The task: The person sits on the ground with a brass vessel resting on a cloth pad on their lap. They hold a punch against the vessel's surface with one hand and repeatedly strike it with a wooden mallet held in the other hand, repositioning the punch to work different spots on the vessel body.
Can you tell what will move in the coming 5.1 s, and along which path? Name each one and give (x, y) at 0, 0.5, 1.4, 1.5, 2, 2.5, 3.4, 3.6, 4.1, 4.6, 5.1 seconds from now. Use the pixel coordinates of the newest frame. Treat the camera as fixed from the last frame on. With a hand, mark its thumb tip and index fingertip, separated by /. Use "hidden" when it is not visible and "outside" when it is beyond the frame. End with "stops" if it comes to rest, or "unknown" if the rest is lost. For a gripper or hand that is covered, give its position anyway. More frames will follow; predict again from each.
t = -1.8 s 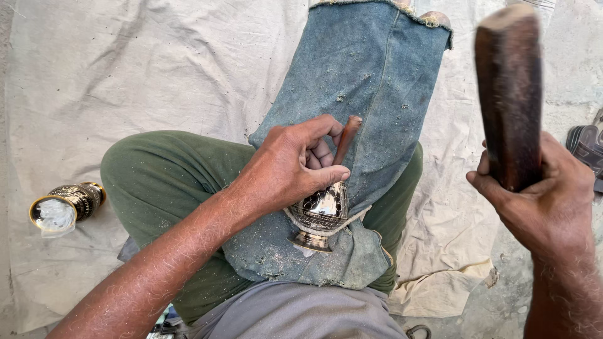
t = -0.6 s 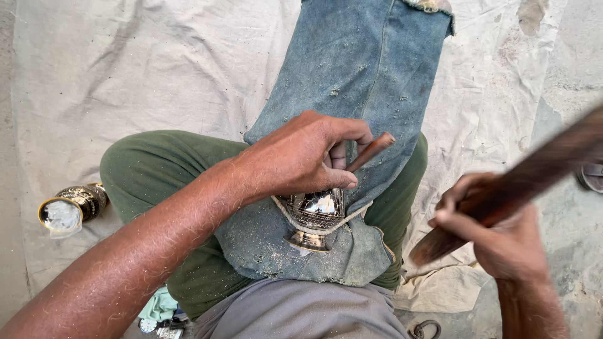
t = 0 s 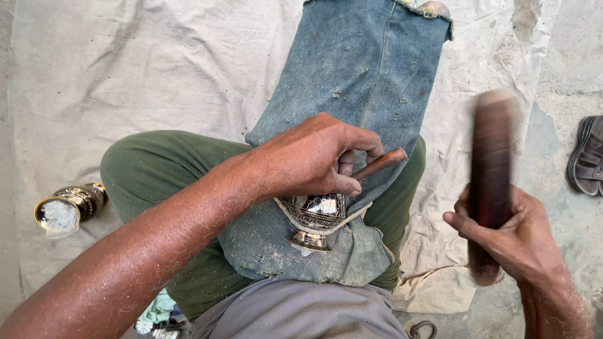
dark wooden mallet bar: (490, 186) (519, 171) (487, 175) (480, 173) (470, 179) (479, 176) (547, 169) (507, 155) (541, 175) (464, 182) (548, 165)
slim brown punch: (375, 167) (372, 160) (370, 158) (370, 156) (368, 154) (368, 154) (366, 153) (367, 152) (366, 160) (368, 160) (363, 155)
left hand: (356, 194)/(373, 163) (360, 189)/(377, 154) (357, 184)/(378, 148) (355, 186)/(373, 151) (353, 182)/(372, 146) (355, 183)/(374, 144) (358, 181)/(366, 144) (357, 181)/(367, 145) (356, 187)/(373, 150) (353, 185)/(364, 154) (355, 188)/(371, 140)
right hand: (446, 210)/(465, 201) (465, 196)/(478, 189) (456, 222)/(467, 209) (451, 210)/(471, 197) (449, 225)/(455, 203) (462, 227)/(476, 206) (488, 183)/(506, 171) (507, 162)/(494, 163) (476, 194)/(491, 186) (457, 238)/(469, 219) (489, 173)/(508, 161)

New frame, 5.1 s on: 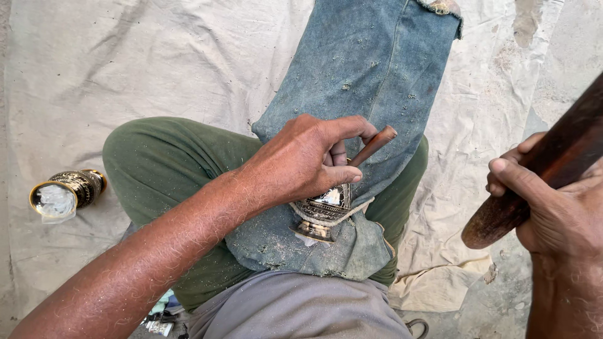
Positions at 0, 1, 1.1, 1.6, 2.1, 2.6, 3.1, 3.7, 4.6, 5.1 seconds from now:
dark wooden mallet bar: (548, 165) (395, 203) (378, 204) (428, 211) (517, 178) (585, 186) (500, 209) (517, 180) (554, 181) (595, 175)
slim brown punch: (369, 150) (289, 181) (293, 187) (321, 159) (345, 159) (370, 176) (380, 184) (379, 173) (382, 176) (383, 179)
left hand: (359, 182)/(378, 134) (285, 209)/(281, 171) (294, 212)/(290, 174) (324, 193)/(320, 169) (340, 191)/(350, 150) (358, 202)/(386, 157) (359, 214)/(389, 176) (362, 203)/(390, 162) (366, 204)/(398, 162) (364, 204)/(395, 163)
right hand: (490, 172)/(509, 160) (360, 233)/(367, 217) (350, 235)/(358, 215) (399, 237)/(408, 206) (442, 226)/(456, 209) (503, 222)/(521, 196) (506, 245)/(513, 227) (517, 226)/(533, 203) (514, 231)/(533, 204) (517, 228)/(531, 222)

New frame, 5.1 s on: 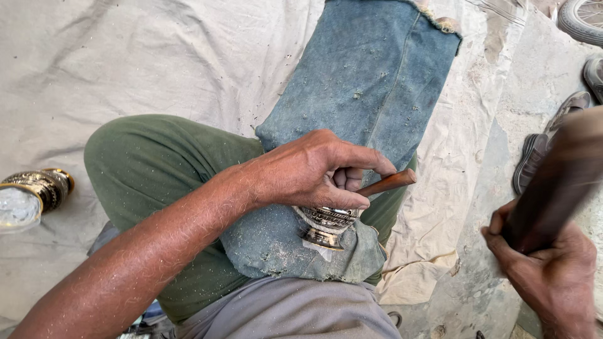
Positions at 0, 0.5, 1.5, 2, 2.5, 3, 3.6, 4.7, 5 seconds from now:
dark wooden mallet bar: (556, 184) (549, 177) (396, 61) (390, 65) (388, 115) (375, 96) (389, 116) (383, 108) (397, 115)
slim brown punch: (383, 186) (358, 151) (306, 145) (306, 143) (306, 145) (306, 144) (307, 146) (297, 157) (299, 161)
left hand: (363, 210)/(394, 171) (357, 183)/(367, 138) (321, 171)/(301, 157) (320, 170)/(307, 148) (319, 170)/(310, 143) (317, 170)/(309, 140) (318, 171)/(309, 146) (318, 176)/(293, 175) (316, 178)/(293, 176)
right hand: (490, 229)/(502, 223) (471, 216)/(482, 204) (459, 117)/(448, 83) (459, 130)/(440, 94) (453, 134)/(427, 106) (440, 128)/(423, 101) (451, 132)/(427, 108) (446, 155)/(432, 89) (445, 134)/(427, 96)

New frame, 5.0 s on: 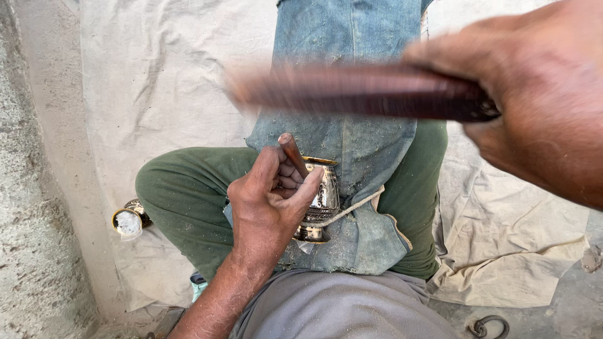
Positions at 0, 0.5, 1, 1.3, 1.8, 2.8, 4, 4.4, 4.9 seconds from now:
dark wooden mallet bar: (372, 90) (378, 104) (354, 87) (340, 49) (407, 30) (551, 55) (564, 86) (567, 123) (501, 182)
slim brown punch: (296, 158) (297, 152) (299, 151) (300, 150) (302, 150) (312, 151) (328, 162) (346, 161) (365, 178)
left hand: (318, 172)/(292, 173) (317, 168)/(297, 166) (317, 167)/(302, 155) (317, 168)/(303, 153) (317, 169)/(303, 157) (325, 178)/(312, 139) (335, 193)/(328, 158) (346, 195)/(351, 152) (350, 210)/(369, 166)
right hand: (438, 96)/(399, 61) (455, 111)/(394, 59) (426, 109)/(402, 55) (434, 117)/(398, 59) (414, 90)/(390, 33) (495, 45)/(485, 57) (486, 128)/(505, 85) (490, 192)/(507, 158) (527, 220)/(515, 198)

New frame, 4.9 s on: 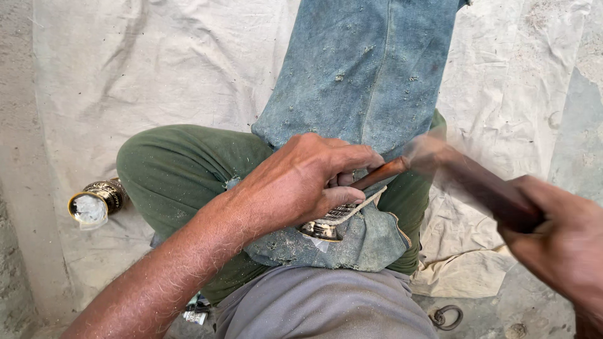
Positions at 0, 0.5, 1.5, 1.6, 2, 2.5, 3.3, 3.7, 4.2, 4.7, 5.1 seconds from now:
dark wooden mallet bar: (481, 186) (525, 153) (541, 133) (489, 151) (517, 150) (486, 165) (568, 130) (483, 69) (410, 79) (412, 91) (422, 57)
slim brown punch: (377, 175) (373, 170) (374, 160) (372, 161) (373, 160) (373, 162) (349, 140) (308, 135) (311, 138) (313, 132) (302, 146)
left hand: (359, 206)/(382, 164) (367, 198)/(382, 152) (362, 191)/(377, 150) (362, 193)/(379, 146) (361, 192)/(378, 149) (361, 194)/(386, 147) (352, 173)/(353, 130) (329, 157)/(305, 150) (329, 162)/(309, 154) (330, 160)/(312, 148) (324, 169)/(303, 156)
right hand: (500, 222)/(492, 202) (492, 206)/(502, 196) (537, 174)/(524, 167) (498, 195)/(506, 177) (505, 207)/(505, 181) (510, 203)/(503, 181) (496, 194)/(509, 177) (498, 131)/(508, 104) (496, 90)/(466, 68) (547, 90)/(504, 77) (496, 101)/(485, 63)

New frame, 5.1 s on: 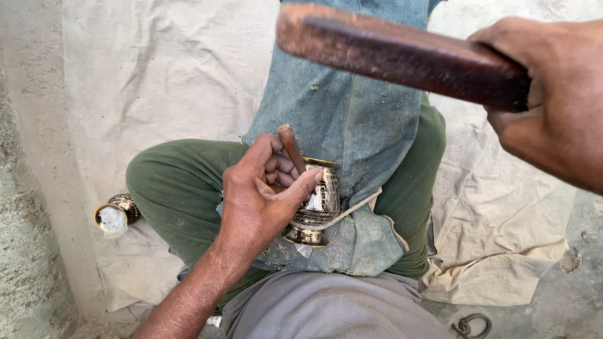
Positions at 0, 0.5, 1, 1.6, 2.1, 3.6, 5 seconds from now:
dark wooden mallet bar: (410, 57) (400, 87) (425, 67) (489, 57) (430, 120) (436, 129) (453, 158)
slim brown punch: (294, 153) (305, 153) (312, 149) (315, 153) (319, 155) (329, 157) (339, 141)
left hand: (316, 174)/(296, 163) (323, 176)/(299, 166) (328, 175)/(315, 141) (327, 183)/(315, 150) (330, 183)/(318, 149) (334, 183)/(330, 146) (339, 178)/(338, 134)
right hand: (492, 96)/(475, 57) (486, 98)/(461, 79) (486, 124)/(473, 78) (482, 134)/(492, 107) (499, 141)/(487, 115) (507, 154)/(486, 135) (456, 210)/(466, 191)

